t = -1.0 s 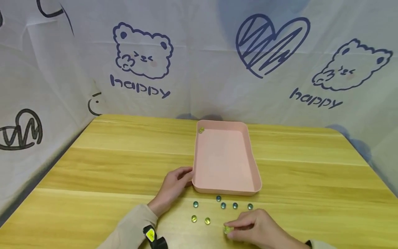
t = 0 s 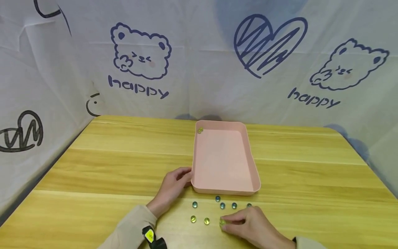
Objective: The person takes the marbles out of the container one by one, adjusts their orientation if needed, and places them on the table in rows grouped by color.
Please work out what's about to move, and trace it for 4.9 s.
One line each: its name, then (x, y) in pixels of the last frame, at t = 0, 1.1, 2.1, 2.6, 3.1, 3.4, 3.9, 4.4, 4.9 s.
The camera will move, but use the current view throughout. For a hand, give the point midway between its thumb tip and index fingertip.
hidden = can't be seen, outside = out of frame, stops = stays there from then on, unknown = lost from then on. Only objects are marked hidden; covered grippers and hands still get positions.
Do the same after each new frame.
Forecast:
right hand: (217, 219) (216, 220) (219, 220) (223, 222) (227, 208) (224, 188) (224, 160) (228, 141) (220, 125)

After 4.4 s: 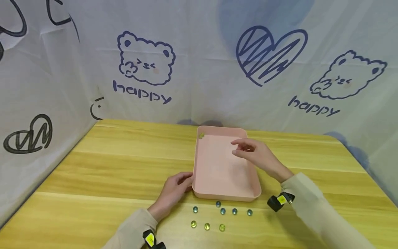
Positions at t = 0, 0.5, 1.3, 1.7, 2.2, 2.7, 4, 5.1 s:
right hand: (229, 147) (221, 130) (207, 129) (203, 131) (200, 136) stops

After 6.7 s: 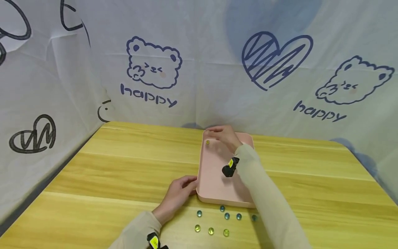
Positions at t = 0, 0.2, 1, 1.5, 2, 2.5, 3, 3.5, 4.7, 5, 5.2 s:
yellow glass marble: (208, 132) (208, 134) (213, 136) (218, 140) (222, 148) (225, 157) (232, 174) (235, 195) (237, 239) (240, 238) (242, 238)
right hand: (205, 133) (203, 133) (207, 136) (213, 139) (218, 146) (220, 155) (225, 171) (229, 191) (232, 231) (236, 231) (237, 231)

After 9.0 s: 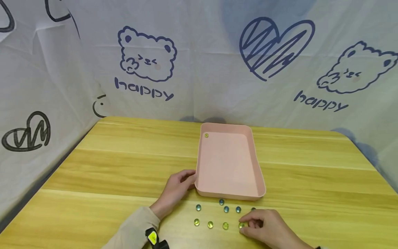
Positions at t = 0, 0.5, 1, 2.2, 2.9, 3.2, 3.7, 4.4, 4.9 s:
right hand: (235, 223) (235, 222) (236, 222) (236, 221) (236, 222) (236, 222) (247, 204) (238, 152) (231, 131)

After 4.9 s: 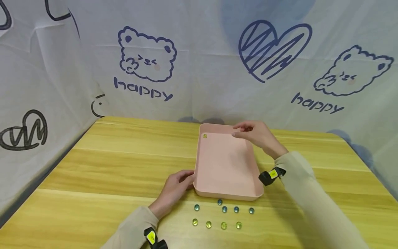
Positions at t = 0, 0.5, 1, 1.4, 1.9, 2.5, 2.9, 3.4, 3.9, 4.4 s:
yellow glass marble: (205, 136) (205, 136) (205, 136) (205, 136) (205, 136) (205, 135) (205, 135) (207, 134) (207, 127) (206, 119)
right hand: (230, 132) (224, 127) (216, 131) (210, 133) unknown

